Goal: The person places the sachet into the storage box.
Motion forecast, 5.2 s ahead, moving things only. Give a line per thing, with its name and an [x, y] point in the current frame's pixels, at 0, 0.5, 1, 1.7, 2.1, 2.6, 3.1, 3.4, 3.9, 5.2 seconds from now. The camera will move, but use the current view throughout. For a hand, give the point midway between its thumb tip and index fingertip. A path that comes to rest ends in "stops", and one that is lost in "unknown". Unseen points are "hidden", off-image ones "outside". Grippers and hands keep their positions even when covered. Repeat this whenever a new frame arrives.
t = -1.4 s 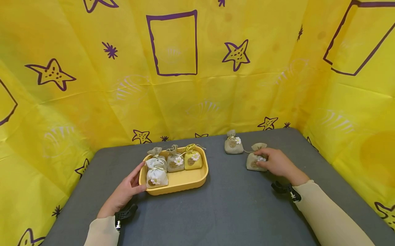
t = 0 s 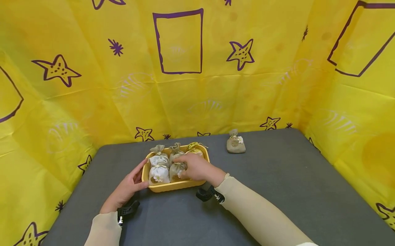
beige sachet with white flower: [235, 143] [235, 143] [235, 143] [235, 143] [235, 143] [235, 143] [235, 143] [233, 143] [232, 153] [202, 151]
right hand: [173, 169] [172, 173] [173, 173] [219, 153] [248, 155] [257, 143] [241, 137] [234, 142] [230, 154] [200, 152]

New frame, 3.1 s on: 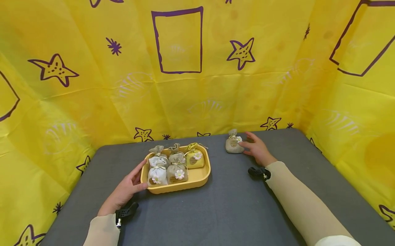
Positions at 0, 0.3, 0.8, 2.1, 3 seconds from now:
beige sachet with white flower: [234, 143] [233, 144] [233, 154] [202, 152] [194, 169]
right hand: [241, 137] [234, 142] [230, 155] [200, 153] [192, 168]

